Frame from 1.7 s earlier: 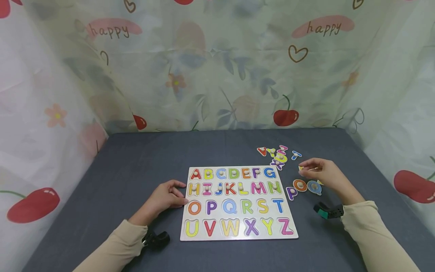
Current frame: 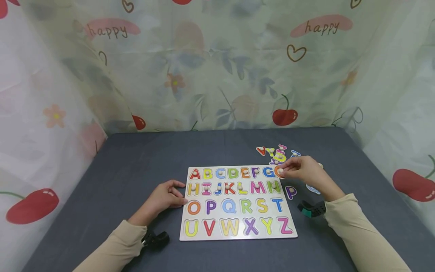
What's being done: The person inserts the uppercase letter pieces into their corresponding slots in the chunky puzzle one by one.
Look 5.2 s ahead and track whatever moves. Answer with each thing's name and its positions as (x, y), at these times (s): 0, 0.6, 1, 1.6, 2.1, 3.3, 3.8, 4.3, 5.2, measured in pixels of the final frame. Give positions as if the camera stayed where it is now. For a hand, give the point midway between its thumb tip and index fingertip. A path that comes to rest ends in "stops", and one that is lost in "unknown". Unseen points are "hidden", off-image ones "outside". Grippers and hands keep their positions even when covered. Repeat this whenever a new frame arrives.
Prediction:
orange letter O piece: (279, 172) (233, 179) (210, 195) (193, 206) stops
purple letter P piece: (291, 193) (291, 193) (291, 193) (291, 193) (291, 193) (291, 193) (291, 193) (291, 193) (285, 180)
right hand: (278, 170) (234, 179) (212, 193) (196, 203) (193, 206) (228, 176) (282, 166) (288, 182) (283, 177)

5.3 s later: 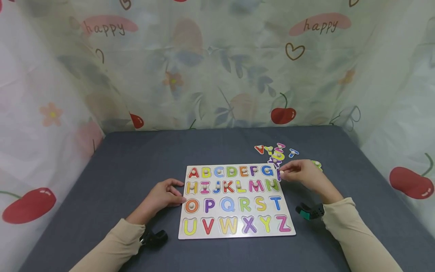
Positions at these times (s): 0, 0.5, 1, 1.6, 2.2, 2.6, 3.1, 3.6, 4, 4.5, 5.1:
purple letter P piece: (279, 175) (241, 176) (210, 198) (206, 206) stops
light blue letter Q piece: (311, 185) (311, 185) (311, 185) (311, 185) (311, 185) (311, 185) (311, 185) (311, 185) (311, 185) (310, 183) (297, 176)
right hand: (278, 172) (242, 175) (213, 195) (208, 202) (209, 202) (208, 202) (226, 180) (281, 160) (307, 171) (306, 183) (294, 174)

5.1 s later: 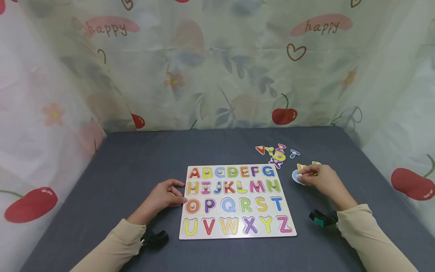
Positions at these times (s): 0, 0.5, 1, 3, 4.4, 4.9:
light blue letter Q piece: (298, 177) (254, 176) (228, 199) (228, 205) stops
right hand: (295, 175) (253, 176) (228, 197) (275, 159) (312, 162) (313, 159)

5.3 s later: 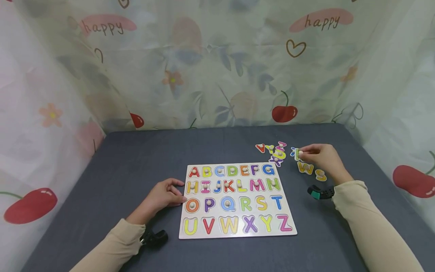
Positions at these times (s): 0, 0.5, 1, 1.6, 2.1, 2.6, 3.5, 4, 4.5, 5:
green letter R piece: (298, 154) (267, 172) (246, 199) (244, 203) stops
yellow letter S piece: (321, 175) (321, 175) (321, 175) (321, 175) (321, 175) (321, 175) (321, 175) (321, 175) (320, 175) (312, 168)
right hand: (295, 153) (266, 172) (247, 195) (244, 200) (243, 201) (243, 201) (308, 155) (317, 169) (315, 173) (308, 166)

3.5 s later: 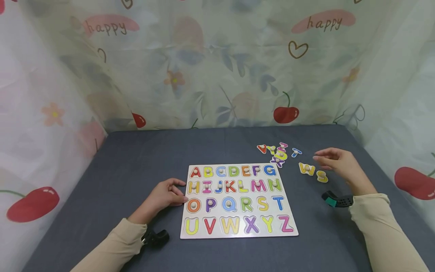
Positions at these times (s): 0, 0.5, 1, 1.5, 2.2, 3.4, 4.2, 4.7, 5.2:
yellow letter S piece: (322, 177) (322, 177) (321, 176) (313, 169) (275, 187) (261, 203) stops
right hand: (310, 156) (318, 170) (316, 174) (310, 167) (273, 187) (260, 202) (261, 202) (271, 185) (296, 150)

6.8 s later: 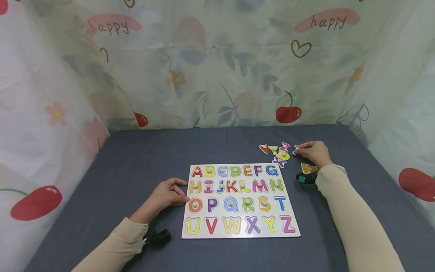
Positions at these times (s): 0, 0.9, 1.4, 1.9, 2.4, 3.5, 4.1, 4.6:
blue letter T piece: (296, 150) (287, 169) (280, 201) stops
right hand: (294, 149) (285, 167) (278, 197) (277, 200) (277, 201) (279, 196) (288, 153) (280, 153)

